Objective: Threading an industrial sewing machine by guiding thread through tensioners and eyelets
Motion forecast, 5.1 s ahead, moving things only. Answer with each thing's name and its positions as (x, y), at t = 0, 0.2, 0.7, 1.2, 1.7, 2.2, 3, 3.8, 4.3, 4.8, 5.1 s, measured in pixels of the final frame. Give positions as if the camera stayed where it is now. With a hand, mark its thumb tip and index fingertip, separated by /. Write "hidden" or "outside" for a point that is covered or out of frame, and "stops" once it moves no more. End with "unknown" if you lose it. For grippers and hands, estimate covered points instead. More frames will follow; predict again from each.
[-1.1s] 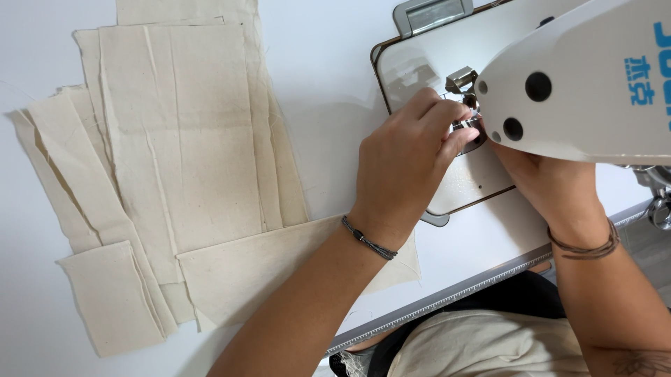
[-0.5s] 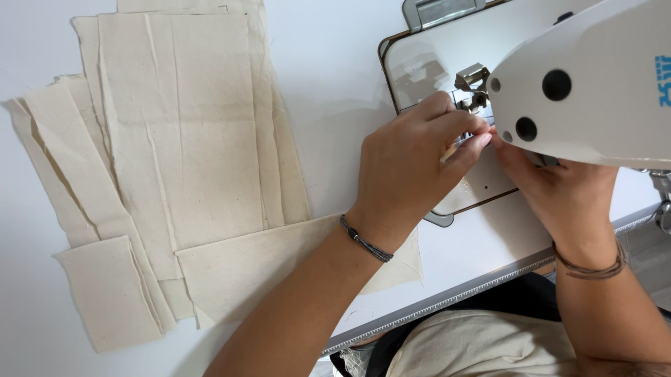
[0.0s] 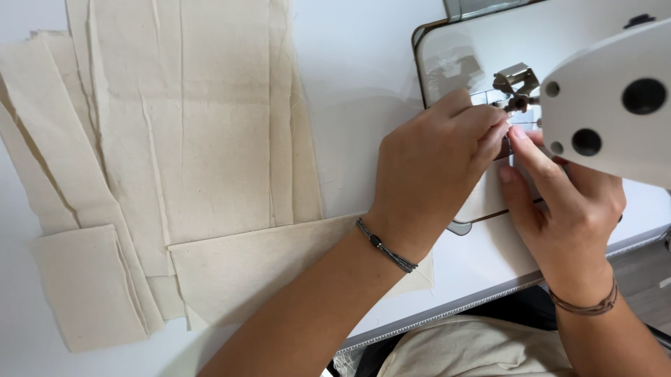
left hand: (497, 121)/(491, 132) (497, 121)/(490, 138) (498, 121)/(492, 136) (496, 121)/(486, 142) (489, 126)/(481, 145) (491, 125)/(479, 143) (492, 121)/(480, 144) (482, 128)/(481, 142) (498, 117)/(491, 132) (501, 122)/(501, 121) (504, 125)/(498, 120)
right hand: (521, 153)/(515, 132) (520, 154)/(510, 133) (521, 155)/(512, 133) (520, 154)/(511, 134) (518, 155)/(509, 134) (520, 154)/(510, 134) (520, 153)/(509, 133) (521, 153)/(512, 132) (518, 128)/(530, 103) (518, 120)/(523, 120) (526, 141)/(538, 176)

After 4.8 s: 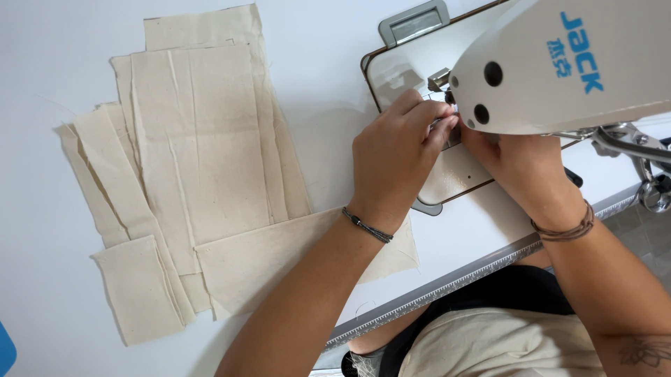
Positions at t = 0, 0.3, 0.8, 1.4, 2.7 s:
thin white sewing thread: (455, 114) (450, 116) (445, 121) (455, 131) (419, 76)
left hand: (447, 116)/(449, 115) (450, 117)/(446, 115) (446, 121)/(435, 118) (459, 126)/(438, 126) (385, 69)/(393, 95)
right hand: (473, 114)/(478, 113) (487, 131)/(507, 160) (531, 111)/(530, 105) (510, 157)/(495, 147) (582, 234)/(565, 222)

